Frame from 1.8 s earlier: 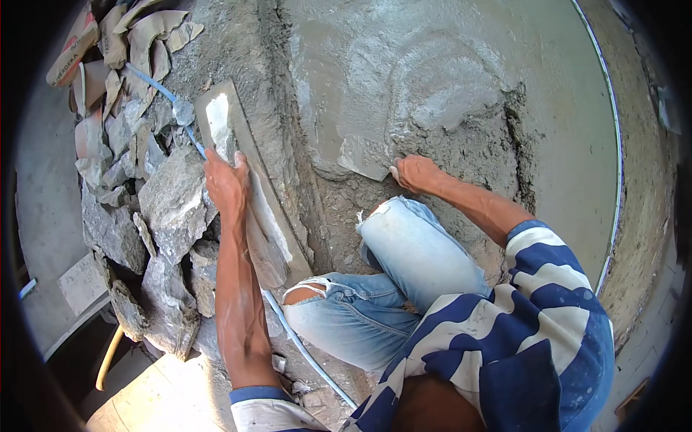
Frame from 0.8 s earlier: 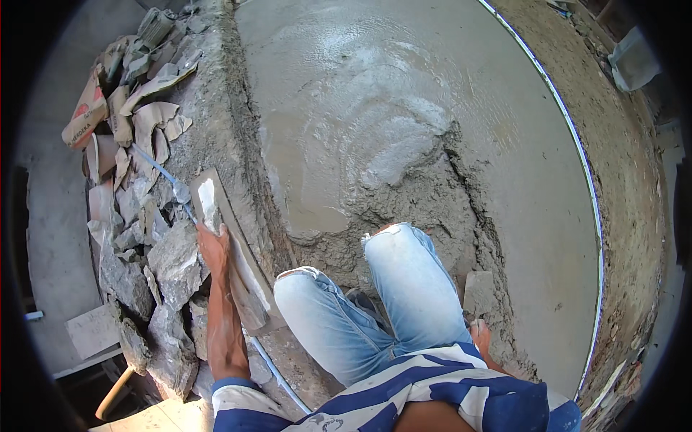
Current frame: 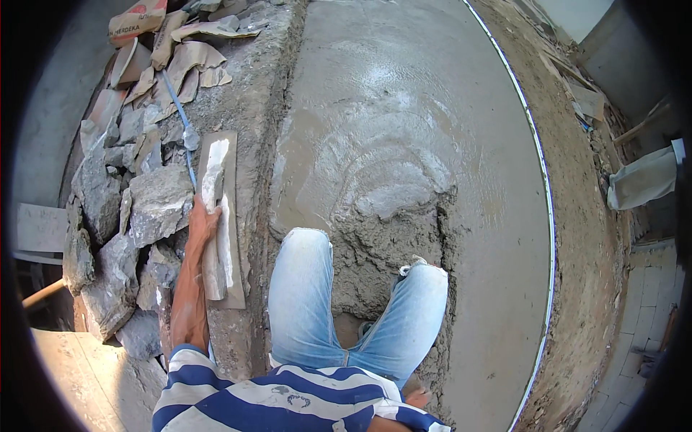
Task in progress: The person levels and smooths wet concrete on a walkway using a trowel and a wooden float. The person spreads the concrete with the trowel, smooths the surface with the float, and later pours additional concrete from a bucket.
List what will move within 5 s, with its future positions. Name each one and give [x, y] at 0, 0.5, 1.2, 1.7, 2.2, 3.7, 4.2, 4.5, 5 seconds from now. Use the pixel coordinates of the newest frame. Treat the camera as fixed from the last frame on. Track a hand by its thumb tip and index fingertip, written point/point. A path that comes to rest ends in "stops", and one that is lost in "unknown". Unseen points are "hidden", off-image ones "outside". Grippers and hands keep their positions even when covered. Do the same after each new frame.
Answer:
long wooden float with white handle: [220, 219] [349, 158] [518, 220] [494, 211] [422, 165] [505, 207] [482, 165] [459, 144] [439, 142]
left hand: [217, 208]/[203, 196] [331, 167]/[335, 145] [232, 144]/[224, 126] [239, 145]/[226, 125] [311, 142]/[294, 109] [232, 142]/[217, 126] stops
right hand: [427, 385]/[430, 385] [371, 178]/[371, 130] [522, 223]/[532, 215] [513, 187]/[533, 177] [452, 155]/[477, 147] [508, 202]/[523, 203] [483, 158]/[496, 159] [458, 136]/[471, 132] [439, 133]/[450, 127]

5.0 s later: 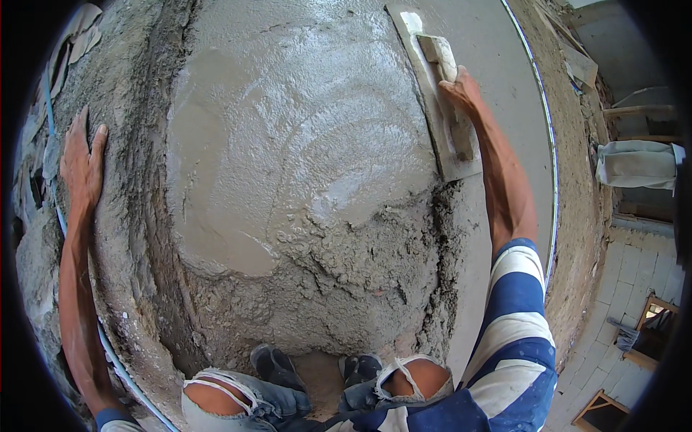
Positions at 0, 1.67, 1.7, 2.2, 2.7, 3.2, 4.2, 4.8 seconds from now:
long wooden float with white handle: [439, 94] [375, 81] [379, 81] [447, 110] [497, 219] [332, 23] [293, 44] [275, 104]
right hand: [441, 82]/[456, 74] [390, 86]/[403, 74] [394, 83]/[408, 72] [452, 101]/[468, 99] [507, 220]/[521, 223] [353, 18]/[361, 7] [305, 36]/[314, 26] [293, 90]/[299, 78]

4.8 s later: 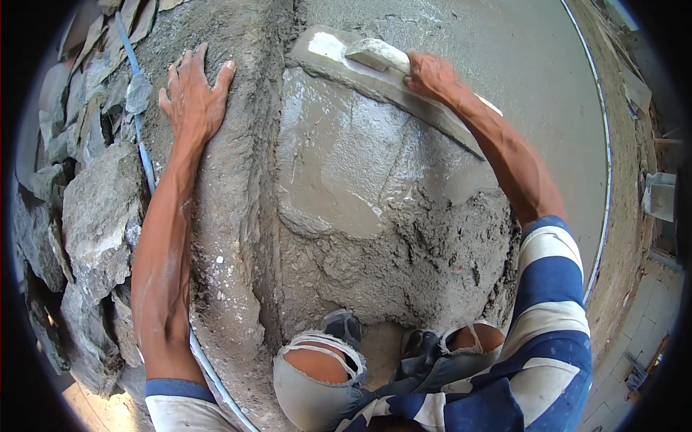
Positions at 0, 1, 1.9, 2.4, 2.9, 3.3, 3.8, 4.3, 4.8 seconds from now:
long wooden float with white handle: [391, 84] [402, 79] [387, 162] [412, 237] [335, 106] [361, 109] [470, 134] [437, 121] [397, 93]
right hand: [410, 75]/[415, 66] [395, 60]/[409, 53] [390, 161]/[395, 140] [422, 261]/[425, 229] [315, 88]/[341, 78] [349, 89]/[374, 82] [472, 114]/[483, 114] [433, 119]/[447, 110] [392, 75]/[408, 69]

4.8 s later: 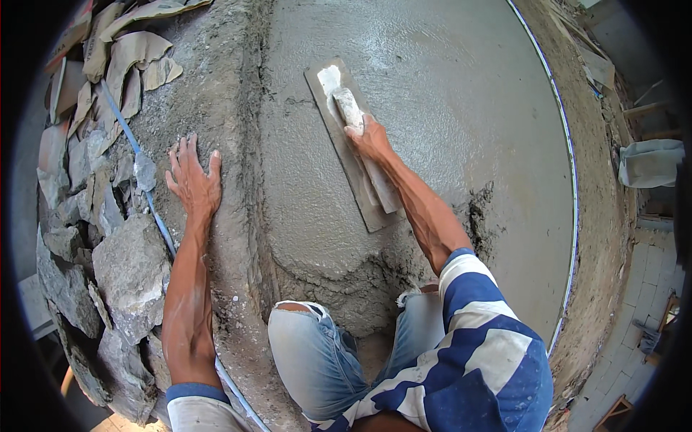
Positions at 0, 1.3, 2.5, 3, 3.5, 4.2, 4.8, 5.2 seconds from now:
long wooden float with white handle: [354, 144] [499, 225] [339, 117] [420, 114] [483, 173] [388, 118] [426, 108] [460, 142]
right hand: [346, 130]/[361, 119] [519, 208]/[521, 215] [328, 99]/[346, 95] [422, 89]/[433, 96] [495, 155]/[500, 161] [381, 103]/[396, 100] [431, 83]/[441, 92] [471, 120]/[478, 129]

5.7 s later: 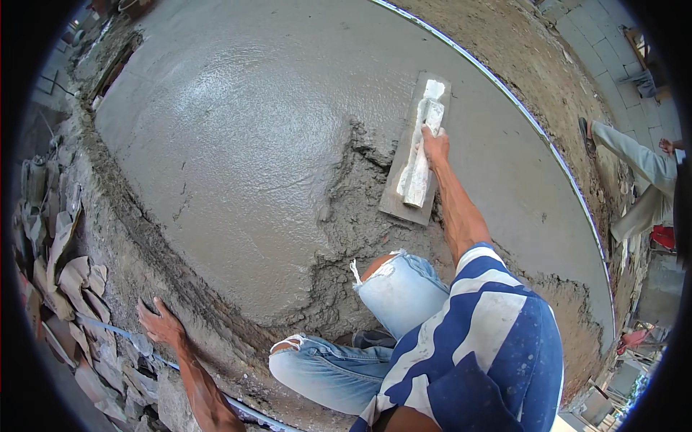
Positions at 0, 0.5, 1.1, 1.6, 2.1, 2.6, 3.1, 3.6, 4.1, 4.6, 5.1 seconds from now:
long wooden float with white handle: [419, 149] [447, 150] [282, 236] [233, 313] [222, 390] [231, 391] [224, 387] [228, 385] stops
metal trowel with wooden handle: hidden [488, 310] [488, 310] [488, 310] [488, 310] [488, 310] [481, 277] [433, 265] [391, 266] [428, 85] [424, 99]
left hand: [155, 299]/[139, 300] [152, 297]/[136, 298] [299, 290]/[260, 269] [244, 349]/[219, 342] [241, 405]/[222, 406] [245, 408]/[228, 410] [237, 402]/[223, 402] [237, 402]/[225, 402] [232, 399]/[218, 398] stops
right hand: [424, 127]/[429, 131] [448, 148]/[453, 142] [269, 252]/[275, 237] [481, 255]/[484, 250] [478, 350]/[485, 345] [470, 342]/[475, 340] [498, 307]/[503, 298] [462, 282]/[460, 270] [435, 279]/[429, 277] [442, 119]/[451, 110] [432, 116]/[431, 117]

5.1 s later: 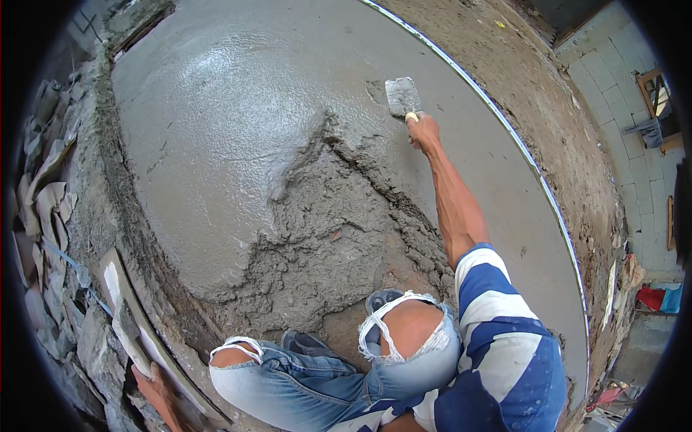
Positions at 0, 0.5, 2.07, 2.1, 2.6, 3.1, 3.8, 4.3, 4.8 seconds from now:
long wooden float with white handle: [146, 340] [142, 337] [143, 350] [140, 356] [145, 344] [144, 344] [147, 345] [149, 346] hidden
metal trowel with wooden handle: [405, 104] [430, 110] [369, 119] [367, 121] [398, 229] [410, 153] [412, 126] [358, 133] [412, 143]
right hand: [409, 120]/[410, 123] [433, 127]/[433, 126] [397, 133]/[391, 133] [389, 140]/[384, 140] [422, 260]/[420, 244] [428, 185]/[434, 170] [421, 145]/[422, 145] [364, 144]/[358, 147] [427, 168]/[425, 164]

